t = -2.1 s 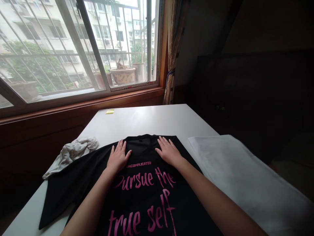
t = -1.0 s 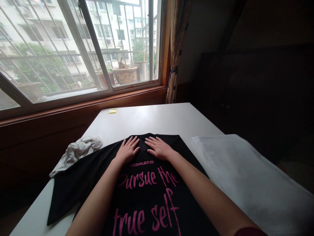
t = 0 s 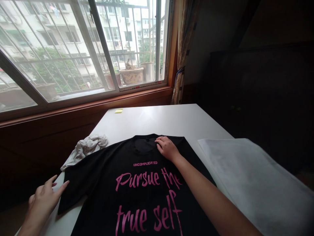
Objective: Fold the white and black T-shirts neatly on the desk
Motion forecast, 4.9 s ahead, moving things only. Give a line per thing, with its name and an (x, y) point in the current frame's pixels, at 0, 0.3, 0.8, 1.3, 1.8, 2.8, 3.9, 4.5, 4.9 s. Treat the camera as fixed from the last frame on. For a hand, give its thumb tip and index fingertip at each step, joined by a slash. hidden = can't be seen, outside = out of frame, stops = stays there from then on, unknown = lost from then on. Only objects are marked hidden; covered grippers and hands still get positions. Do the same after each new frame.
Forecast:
left hand: (67, 178)/(57, 177) (77, 177)/(69, 181) (66, 163)/(62, 155) (97, 171)/(106, 156) (95, 208)/(102, 188) (94, 190)/(97, 174) (90, 192)/(95, 181) (110, 146)/(111, 142) (107, 144)/(109, 142)
right hand: (158, 144)/(154, 142) (159, 144)/(155, 143) (159, 145)/(155, 144) (160, 145)/(156, 144) (148, 149)/(146, 149) (120, 151)/(117, 145) (117, 149)/(113, 141) (120, 156)/(118, 152) (119, 160)/(117, 152)

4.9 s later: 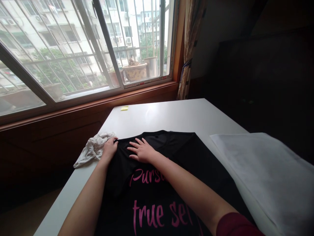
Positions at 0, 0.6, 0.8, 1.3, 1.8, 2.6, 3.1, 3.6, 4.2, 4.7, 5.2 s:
left hand: (117, 142)/(118, 140) (106, 158)/(108, 151) (103, 183)/(101, 170) (109, 179)/(107, 168) (101, 176)/(103, 171) (107, 187)/(113, 177) (110, 183)/(117, 170) (116, 186)/(120, 175) (132, 148)/(129, 141) (135, 146)/(132, 140) (138, 141)/(134, 136)
right hand: (129, 157)/(127, 149) (131, 159)/(127, 148) (130, 149)/(127, 143) (126, 136)/(127, 132) (127, 136)/(128, 131) (131, 155)/(134, 143) (134, 154)/(137, 144) (141, 158)/(138, 143) (153, 147)/(152, 145) (184, 143)/(183, 138) (182, 138)/(182, 131)

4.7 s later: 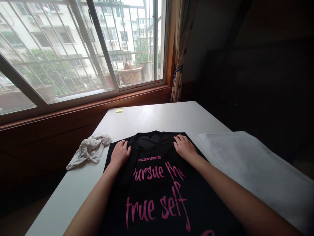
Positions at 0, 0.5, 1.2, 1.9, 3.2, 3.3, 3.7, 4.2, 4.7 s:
black T-shirt with pink lettering: (153, 187) (154, 185) (154, 173) (153, 169) (154, 176) (154, 178) (154, 183) (154, 181) (152, 173)
left hand: (130, 146)/(127, 141) (132, 142)/(128, 137) (134, 133)/(132, 129) (135, 130)/(132, 126) (132, 158)/(131, 148) (132, 160)/(130, 149) (131, 159)/(130, 149) (131, 152)/(130, 143) (133, 143)/(132, 135)
right hand: (175, 142)/(174, 137) (173, 137)/(174, 132) (172, 129)/(173, 125) (170, 127)/(172, 122) (177, 148)/(176, 140) (180, 153)/(179, 144) (181, 152)/(179, 143) (179, 147)/(177, 138) unknown

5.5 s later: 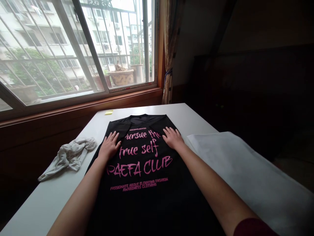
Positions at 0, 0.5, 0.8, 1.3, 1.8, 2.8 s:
left hand: (120, 142)/(118, 133) (113, 178)/(117, 164) (103, 200)/(109, 182) (79, 226)/(91, 204) (105, 178)/(108, 166) (114, 146)/(113, 140)
right hand: (163, 135)/(164, 129) (166, 166)/(163, 154) (186, 190)/(179, 174) (205, 214)/(199, 207) (178, 174)/(175, 161) (169, 140)/(170, 135)

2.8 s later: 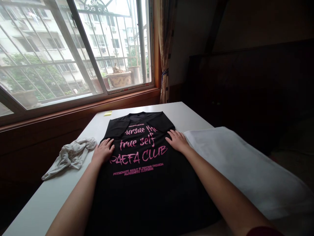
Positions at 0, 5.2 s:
black T-shirt with pink lettering: (139, 163) (139, 172)
right hand: (166, 137)/(168, 132) (228, 191)/(223, 192)

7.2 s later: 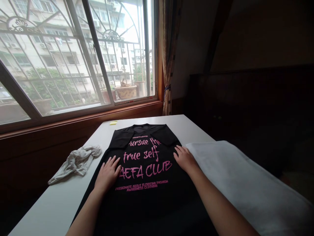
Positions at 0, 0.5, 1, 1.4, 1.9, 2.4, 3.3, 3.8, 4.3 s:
black T-shirt with pink lettering: (142, 176) (142, 175) (142, 175) (145, 168) (146, 164) (146, 165) (163, 172) (166, 181) (167, 182)
left hand: (120, 166)/(119, 158) (100, 195)/(102, 182) (101, 209)/(103, 187) (149, 179)/(149, 164) (134, 157)/(139, 151) (122, 146)/(131, 141) (108, 191)/(111, 190) (128, 206)/(132, 205) (123, 146)/(123, 143)
right hand: (175, 153)/(175, 147) (186, 170)/(184, 159) (189, 193)/(182, 186) (152, 187)/(151, 188) unknown

